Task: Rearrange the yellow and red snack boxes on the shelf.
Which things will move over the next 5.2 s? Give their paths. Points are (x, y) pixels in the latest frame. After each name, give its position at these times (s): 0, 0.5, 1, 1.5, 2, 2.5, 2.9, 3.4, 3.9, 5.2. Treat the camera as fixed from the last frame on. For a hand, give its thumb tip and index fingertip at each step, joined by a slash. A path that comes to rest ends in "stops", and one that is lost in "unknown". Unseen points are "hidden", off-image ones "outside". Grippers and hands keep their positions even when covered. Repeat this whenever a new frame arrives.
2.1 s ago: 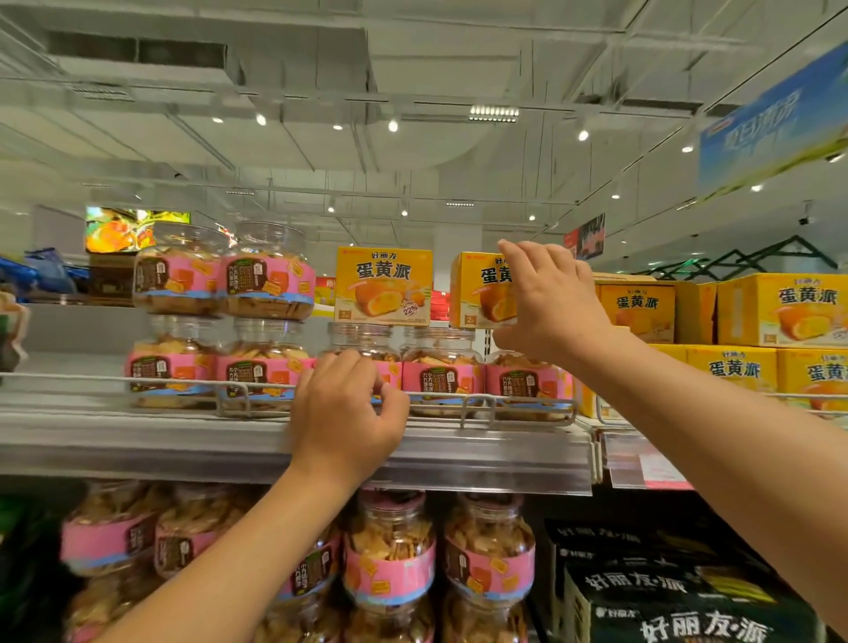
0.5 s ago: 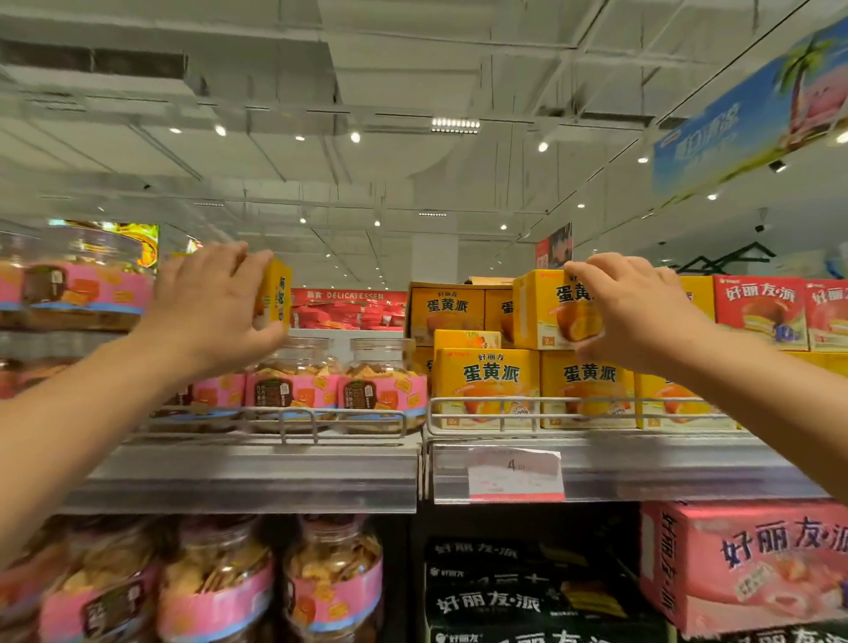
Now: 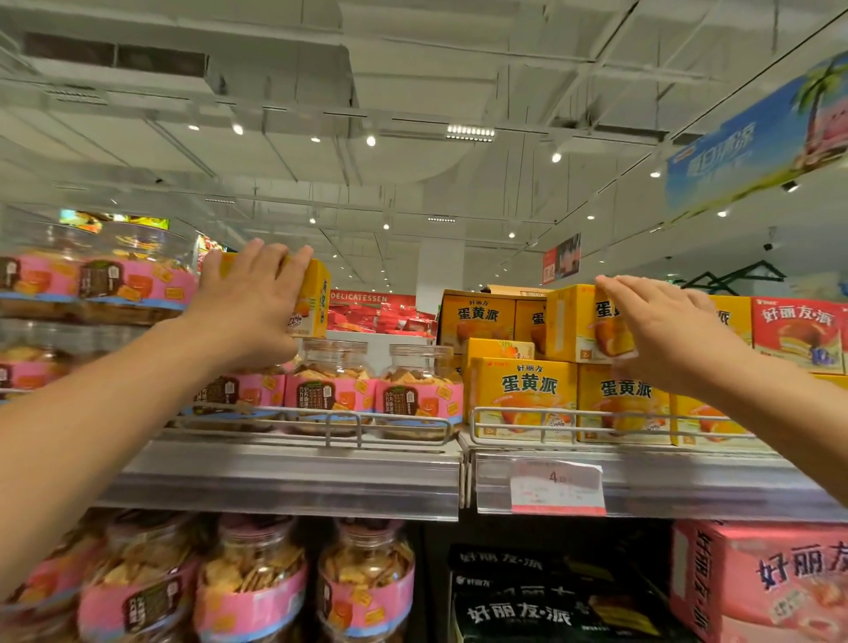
small yellow egg-yolk pie box: (599, 323) (604, 323) (619, 324) stops
small yellow egg-yolk pie box: (274, 296) (386, 259) (521, 319) stops
left hand: (298, 337)/(303, 238) (401, 301)/(405, 190) (542, 361)/(548, 256) (544, 356)/(525, 260) (544, 351)/(521, 263) (549, 347)/(517, 258) (628, 454)/(590, 408) (621, 456)/(591, 413) (657, 365)/(635, 289) (832, 461)/(798, 416)
right hand: (603, 368)/(598, 265) (611, 369)/(601, 269) (604, 364)/(599, 266) (605, 364)/(603, 266) (613, 366)/(605, 274) (610, 364)/(607, 291) (663, 451)/(653, 410) (679, 463)/(660, 420) (702, 313)/(696, 263) outside

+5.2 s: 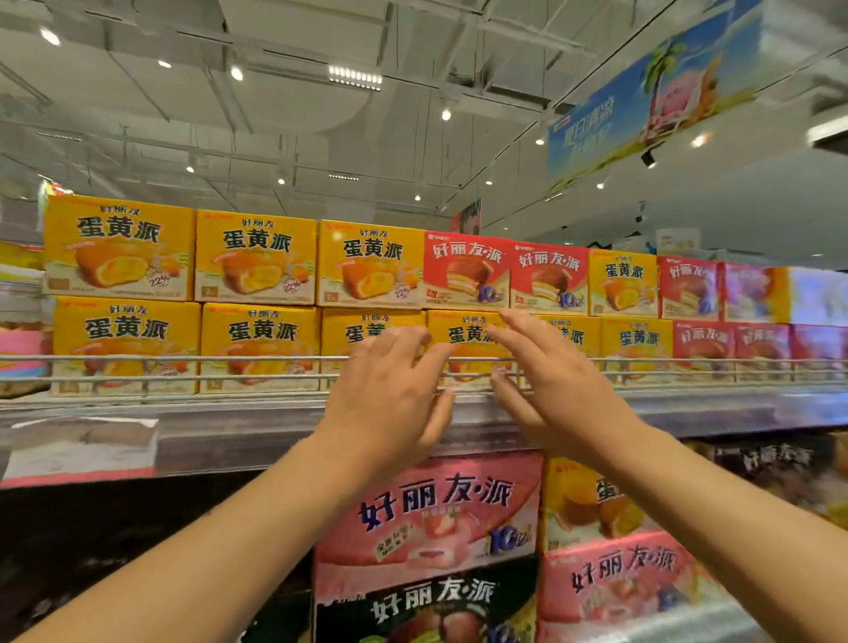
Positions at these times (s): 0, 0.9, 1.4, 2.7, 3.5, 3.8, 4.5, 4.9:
small red choco pie box: (549, 278) (549, 278) (545, 279) (710, 322) outside outside outside outside
small yellow egg-yolk pie box: hidden (791, 293) (791, 293) (791, 293) (791, 293) (791, 293) (826, 286) outside
left hand: (444, 395)/(437, 353) (561, 409)/(522, 362) (565, 410)/(527, 364) (756, 361)/(673, 260) outside outside outside outside
right hand: (493, 380)/(491, 334) (599, 371)/(583, 334) (541, 295)/(555, 227) (722, 362)/(698, 279) outside outside outside outside

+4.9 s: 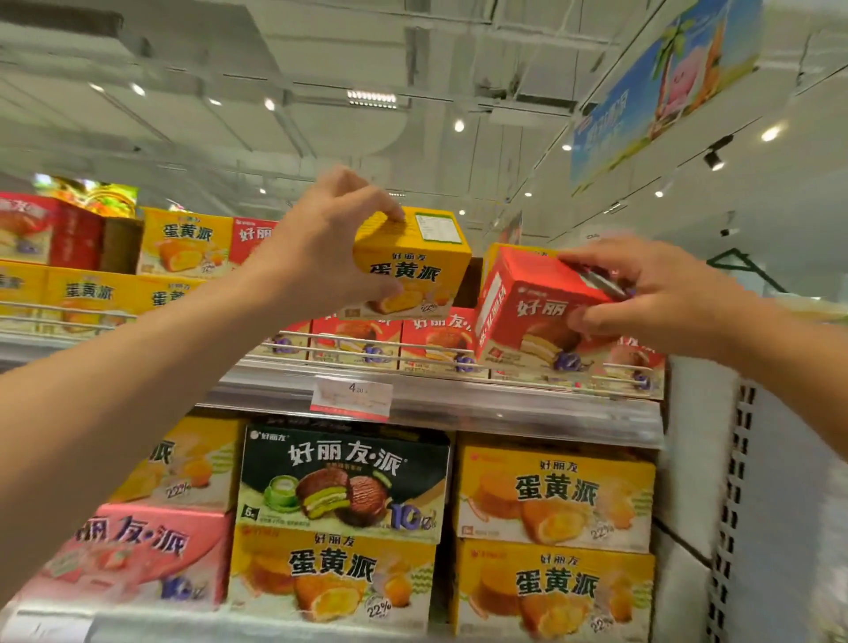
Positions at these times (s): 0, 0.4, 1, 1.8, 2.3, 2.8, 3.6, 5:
small red choco pie box: (546, 316) (466, 235) (446, 247) (446, 271) stops
small yellow egg-yolk pie box: (408, 262) (331, 270) (318, 273) (342, 291) (372, 298) (455, 312) (307, 341) outside
small yellow egg-yolk pie box: (510, 257) (510, 257) (510, 257) (510, 257) (510, 257) (534, 268) (456, 301) outside
left hand: (395, 285)/(400, 212) (321, 289)/(327, 219) (305, 285)/(311, 220) (332, 305)/(342, 240) (364, 311)/(377, 250) (450, 325)/(465, 259) (302, 359)/(315, 292) outside
right hand: (564, 318)/(548, 251) (474, 228)/(465, 184) (449, 235)/(447, 202) (448, 256)/(445, 254) (515, 272)/(519, 232) (549, 284)/(551, 248) (475, 310)/(463, 250) (60, 189)/(58, 154)

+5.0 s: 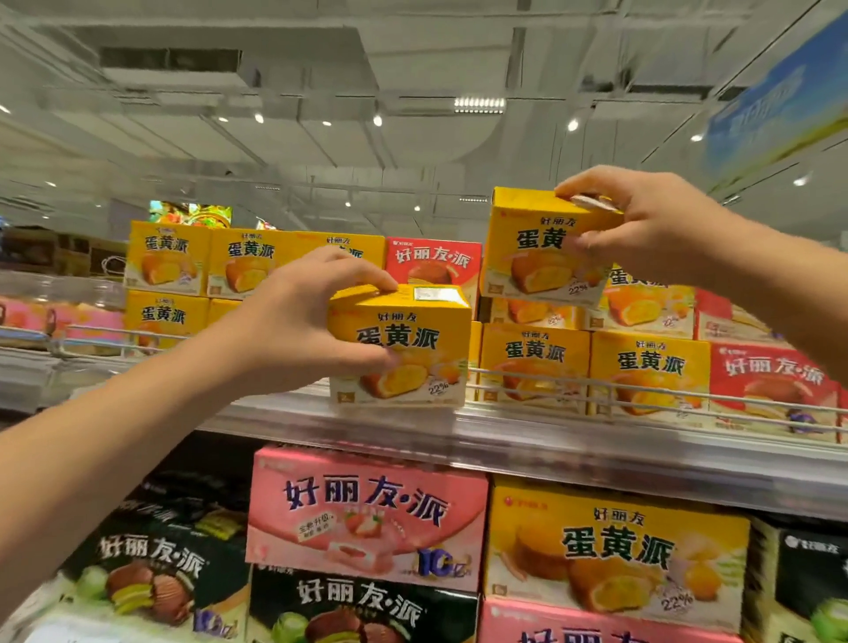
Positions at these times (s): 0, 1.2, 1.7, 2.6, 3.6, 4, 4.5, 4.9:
small red choco pie box: (433, 269) (433, 269) (432, 271) (431, 271) (492, 435) (476, 429) (480, 425) (484, 429)
small yellow egg-yolk pie box: (399, 347) (353, 326) (333, 324) (242, 284) (406, 243) (422, 221) (427, 254) (430, 277)
small yellow egg-yolk pie box: (550, 247) (516, 282) (493, 285) stops
left hand: (409, 362)/(407, 285) (350, 338)/(371, 272) (330, 337)/(356, 271) (248, 300)/(257, 232) (415, 248)/(422, 227) (429, 223)/(431, 193) (431, 254)/(425, 219) (432, 276)/(420, 254)
right hand: (565, 238)/(553, 197) (540, 268)/(532, 265) (426, 286)/(443, 242) (424, 272)/(432, 211) (485, 440)/(485, 358) (473, 433)/(472, 358) (476, 428)/(478, 359) (480, 429)/(480, 360)

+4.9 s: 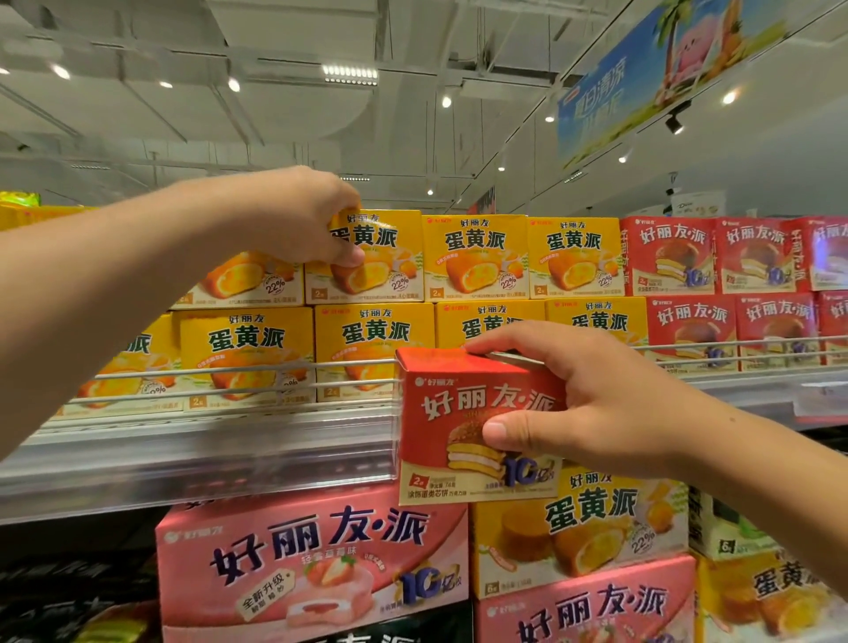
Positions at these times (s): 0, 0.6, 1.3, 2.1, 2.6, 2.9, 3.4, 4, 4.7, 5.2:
small red choco pie box: (480, 427) (592, 425) outside outside outside outside outside stops
left hand: (364, 255)/(344, 229) (603, 463)/(565, 293) outside outside/(841, 211) outside/(840, 208) outside/(840, 207) outside/(833, 210) outside/(815, 323) outside/(830, 330) (770, 514)/(709, 436)
right hand: (481, 430)/(459, 346) (612, 454)/(577, 352) outside outside outside outside outside outside outside outside

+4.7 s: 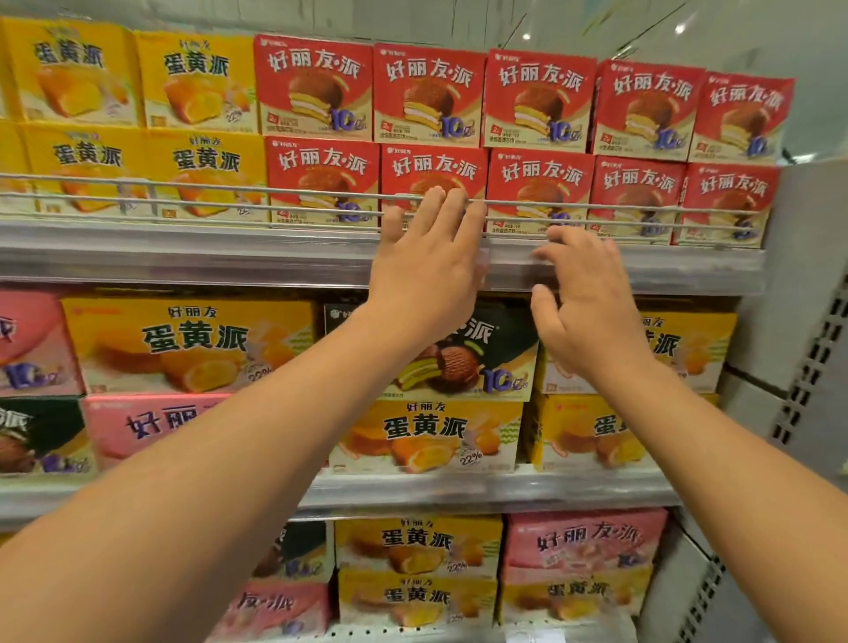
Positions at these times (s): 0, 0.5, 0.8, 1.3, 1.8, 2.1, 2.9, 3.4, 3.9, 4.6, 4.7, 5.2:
large green matcha pie box: (431, 351) (431, 351) (441, 353) (429, 424) (160, 501) (63, 502) (92, 504) (247, 514) (413, 511) stops
large yellow egg-yolk pie box: (192, 345) (192, 345) (192, 345) (192, 345) (192, 345) (192, 345) (227, 342) (399, 337) (432, 343) stops
left hand: (480, 254)/(478, 191) (403, 371)/(370, 297) (396, 382)/(370, 320) (372, 426)/(289, 348) (23, 504)/(62, 461) outside outside/(30, 458) (149, 498)/(179, 459) (327, 499)/(317, 469) (325, 501)/(310, 469) (323, 503)/(309, 470) (322, 503)/(303, 465)
right hand: (535, 287)/(536, 255) (535, 284)/(536, 254) (525, 359)/(528, 307) (507, 412)/(524, 341) (244, 466)/(300, 399) (158, 455)/(217, 405) (302, 331)/(348, 294) (482, 338)/(512, 301) (494, 340)/(521, 307) (498, 342)/(512, 330) (498, 340)/(516, 325) (509, 358)/(533, 311)

